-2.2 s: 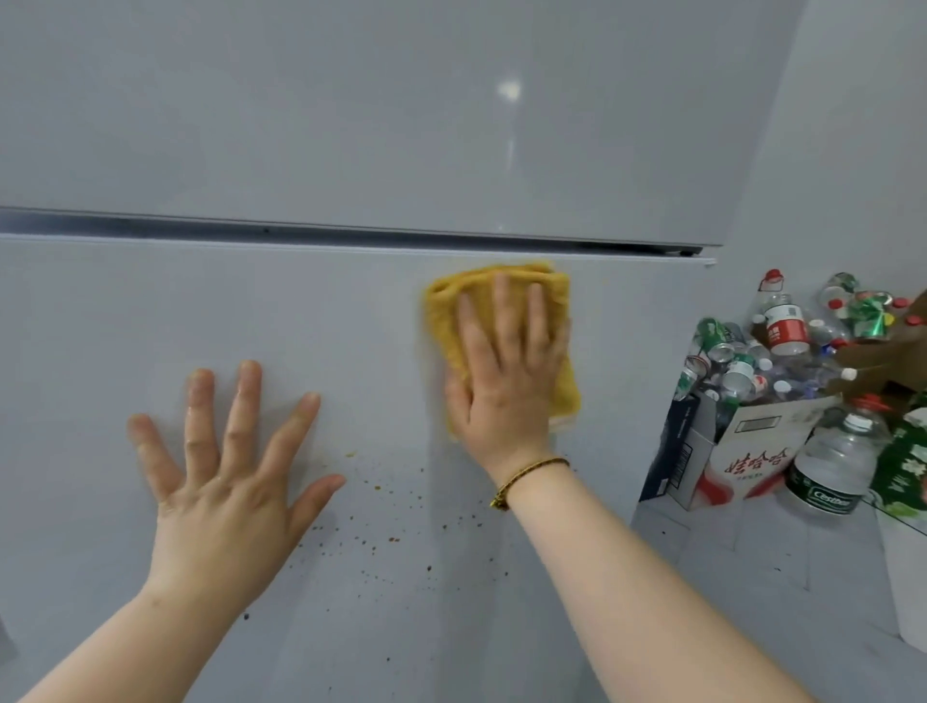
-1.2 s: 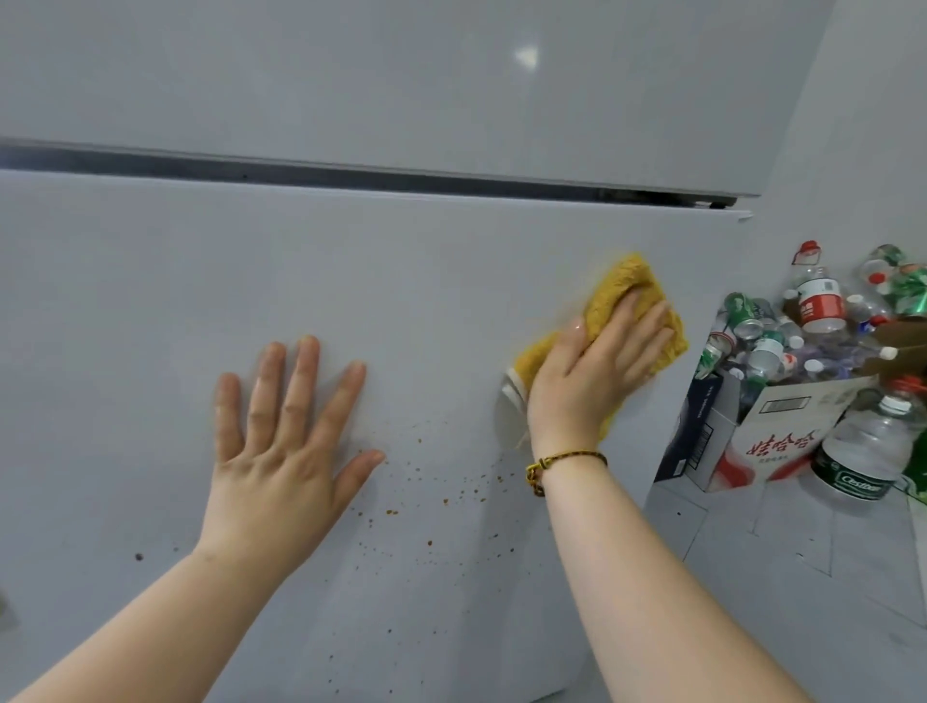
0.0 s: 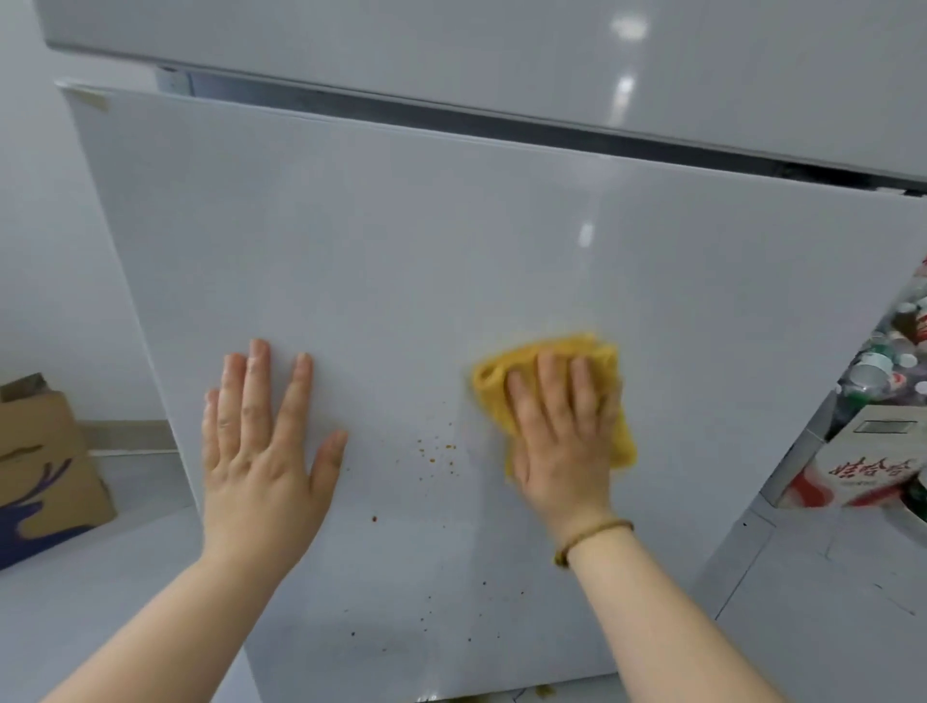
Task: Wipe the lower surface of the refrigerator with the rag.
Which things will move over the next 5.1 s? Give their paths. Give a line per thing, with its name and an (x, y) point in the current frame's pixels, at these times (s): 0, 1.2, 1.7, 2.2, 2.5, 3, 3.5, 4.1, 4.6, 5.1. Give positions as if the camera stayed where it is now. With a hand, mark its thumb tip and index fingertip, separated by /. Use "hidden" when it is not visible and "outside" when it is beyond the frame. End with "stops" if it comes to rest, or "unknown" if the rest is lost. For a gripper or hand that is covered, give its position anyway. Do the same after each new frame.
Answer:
yellow rag: (558, 399) (388, 461) (307, 447) (300, 464) (290, 576) (371, 541) (506, 470) (554, 479) (585, 523) (630, 572)
left hand: (341, 406)/(299, 353) (167, 402)/(155, 335) (141, 402)/(148, 343) (153, 493)/(187, 480) (162, 512)/(178, 467) (219, 532)/(184, 485) (319, 585)/(304, 519) (412, 595)/(398, 522) (452, 625)/(444, 549) (465, 610)/(453, 540)
right hand: (519, 409)/(519, 355) (362, 473)/(313, 448) (276, 471)/(232, 423) (265, 476)/(237, 428) (269, 601)/(239, 578) (355, 553)/(311, 533) (480, 476)/(458, 445) (522, 476)/(522, 438) (539, 516)/(565, 476) (633, 555)/(679, 551)

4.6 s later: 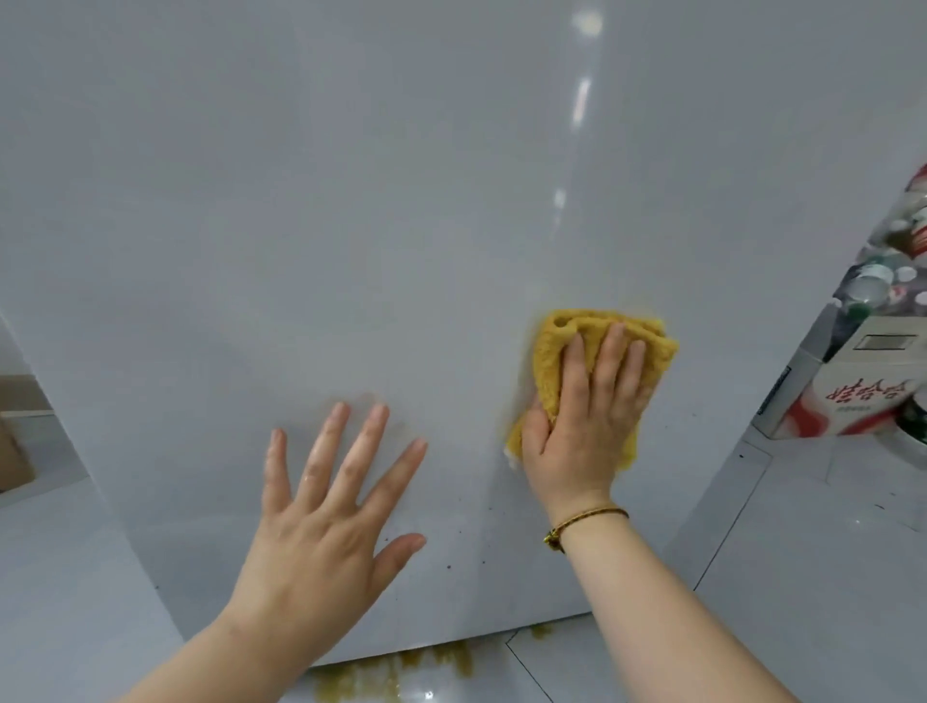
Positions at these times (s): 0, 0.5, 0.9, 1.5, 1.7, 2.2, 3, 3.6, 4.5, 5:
yellow rag: (594, 384) (644, 468) (718, 392) (549, 449) (547, 495) (522, 416) (313, 447) (223, 411) (216, 567) (295, 588)
left hand: (424, 516)/(412, 432) (442, 506)/(425, 428) (440, 502)/(422, 428) (360, 534)/(337, 461) (347, 538)/(324, 468) (183, 531)/(99, 461) (112, 533)/(81, 466) (19, 521)/(85, 470) (98, 579)/(125, 536) (114, 586)/(132, 524)
right hand: (533, 388)/(567, 323) (649, 442)/(700, 442) (693, 375)/(738, 365) (527, 437)/(579, 412) (525, 475)/(576, 465) (470, 403)/(523, 357) (263, 460)/(244, 403) (197, 438)/(142, 381) (202, 591)/(137, 562) (284, 607)/(240, 598)

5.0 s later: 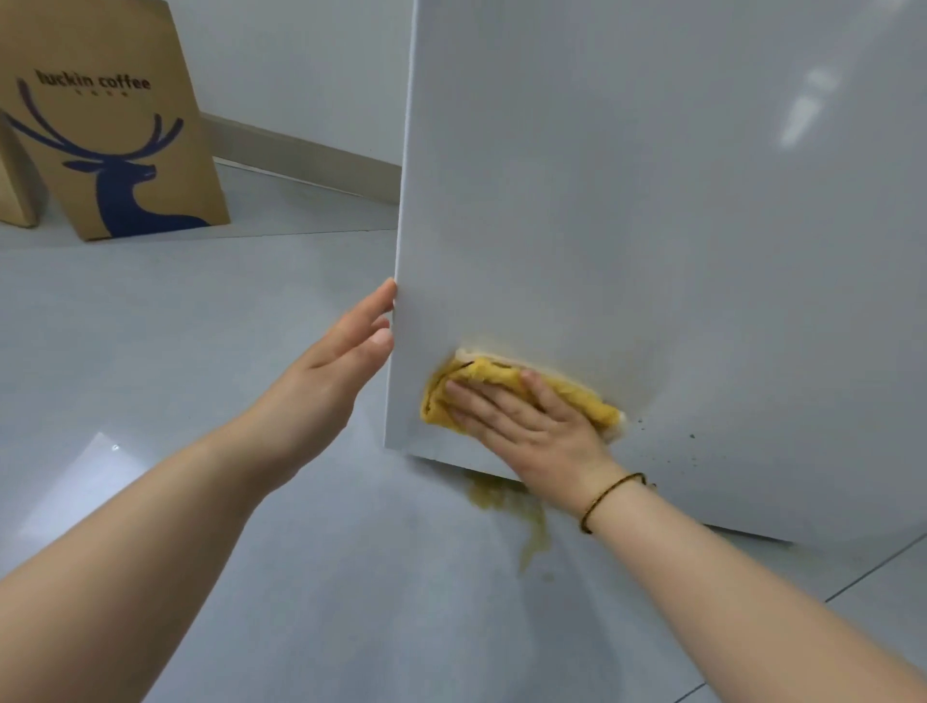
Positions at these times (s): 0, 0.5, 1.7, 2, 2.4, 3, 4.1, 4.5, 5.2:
yellow rag: (514, 396) (542, 454) (634, 490) (790, 533) (617, 482) (749, 504) (487, 461) (550, 478) (685, 498)
left hand: (390, 314)/(401, 256) (406, 339)/(402, 267) (617, 452)/(647, 376) (608, 450)/(640, 379) (604, 443)/(641, 380) (567, 441)/(610, 379) (408, 429)/(409, 327) (402, 431)/(400, 320) (496, 466)/(513, 361)
right hand: (503, 410)/(454, 385) (536, 493)/(493, 468) (663, 494)/(686, 517) (838, 514)/(818, 526) (645, 458)/(654, 487) (745, 488)/(788, 506) (458, 493)/(443, 487) (530, 525)/(482, 506) (726, 525)/(677, 480)

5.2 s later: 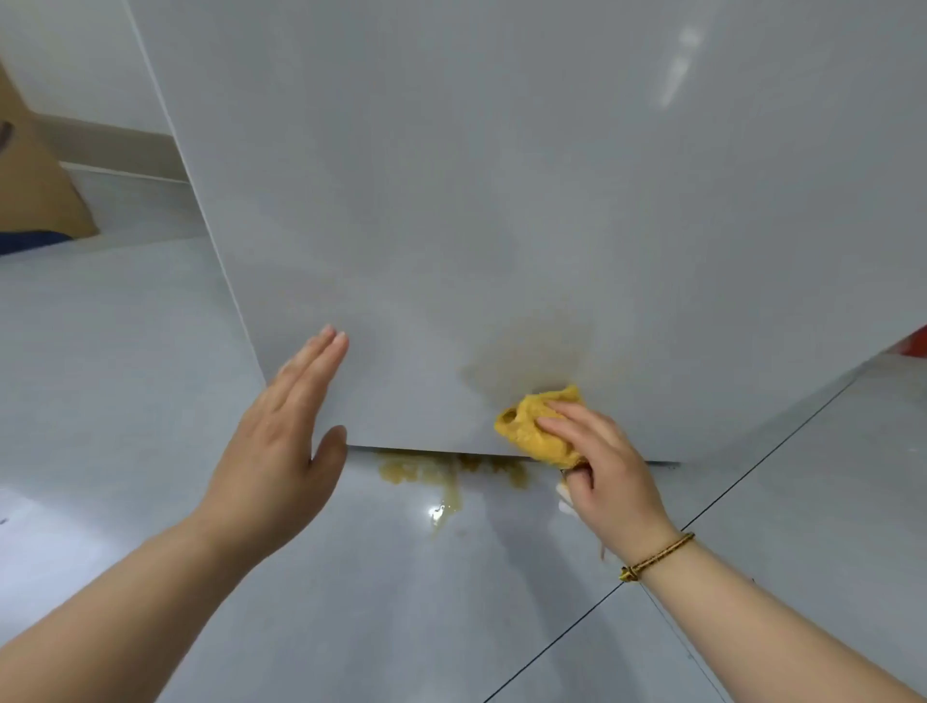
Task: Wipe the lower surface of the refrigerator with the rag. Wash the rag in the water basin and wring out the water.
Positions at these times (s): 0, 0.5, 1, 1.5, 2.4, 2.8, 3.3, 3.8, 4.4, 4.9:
left hand: (341, 427)/(345, 325) outside unknown

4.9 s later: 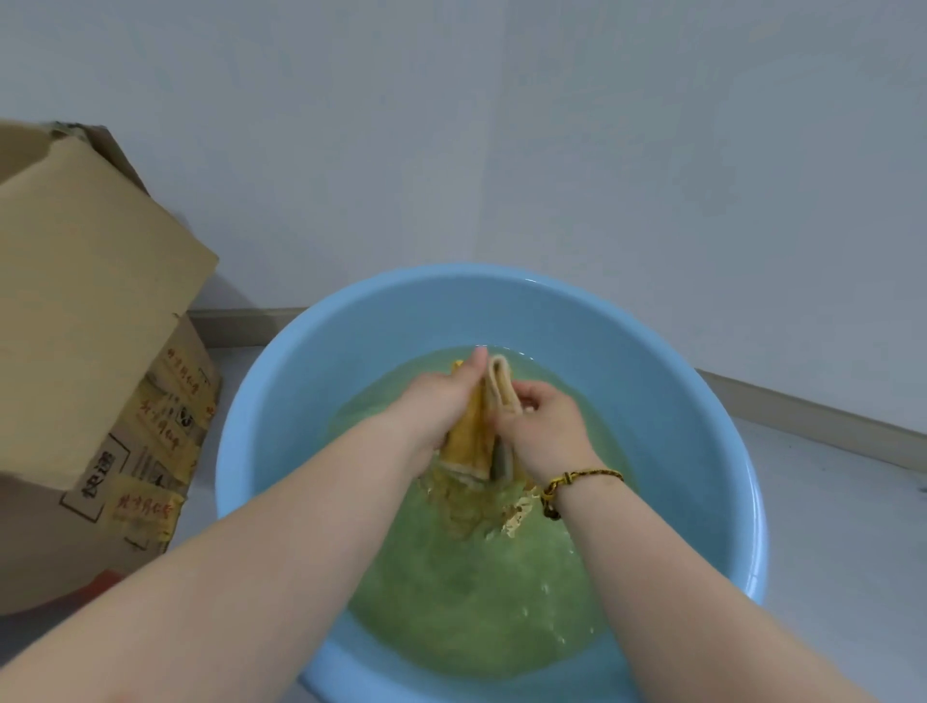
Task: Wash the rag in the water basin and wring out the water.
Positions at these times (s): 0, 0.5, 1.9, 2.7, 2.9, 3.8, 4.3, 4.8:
yellow rag: (478, 420) (494, 373) (494, 410) (508, 444) (509, 395) (475, 393) (478, 394) (558, 220)
left hand: (487, 350)/(489, 386) (465, 328)/(487, 339) (541, 350)/(529, 345) (497, 452)/(491, 410) (513, 441)/(501, 333) (481, 363)/(492, 339) (487, 368)/(493, 343) (569, 188)/(580, 203)
right hand: (489, 414)/(480, 392) (425, 431)/(519, 350) (516, 403)/(517, 392) (512, 475)/(526, 461) (510, 421)/(527, 395) (453, 442)/(466, 422) (455, 446)/(479, 431) (491, 271)/(525, 261)

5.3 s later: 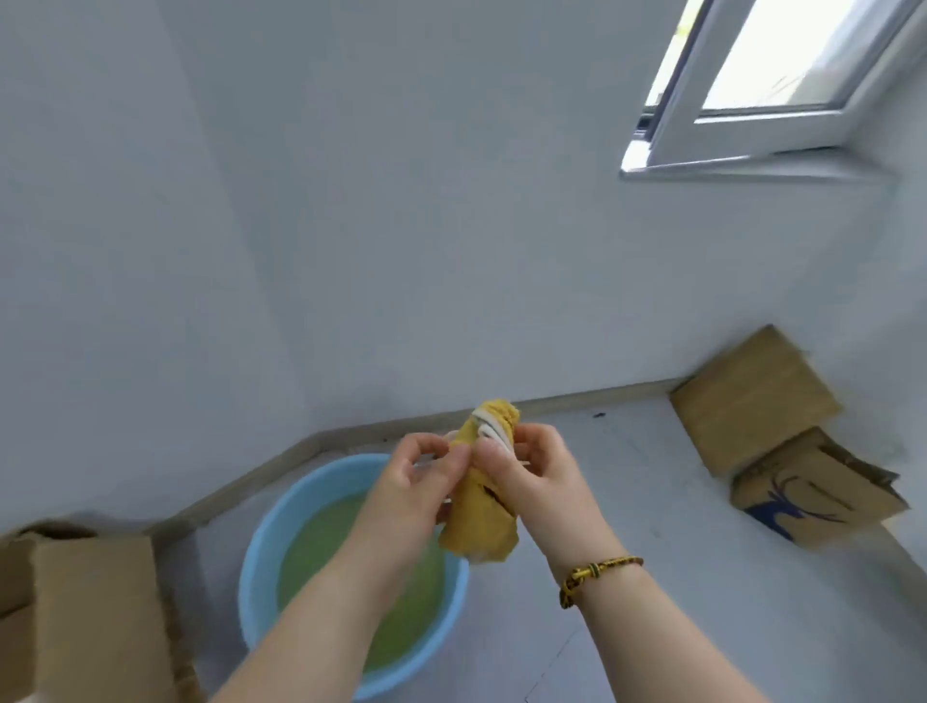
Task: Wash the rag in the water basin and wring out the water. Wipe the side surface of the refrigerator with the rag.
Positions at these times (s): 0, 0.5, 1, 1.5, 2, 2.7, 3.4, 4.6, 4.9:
yellow rag: (482, 481) outside hidden hidden hidden hidden hidden hidden hidden
left hand: (462, 439)/(463, 450) outside unknown
right hand: (469, 440)/(488, 431) outside unknown

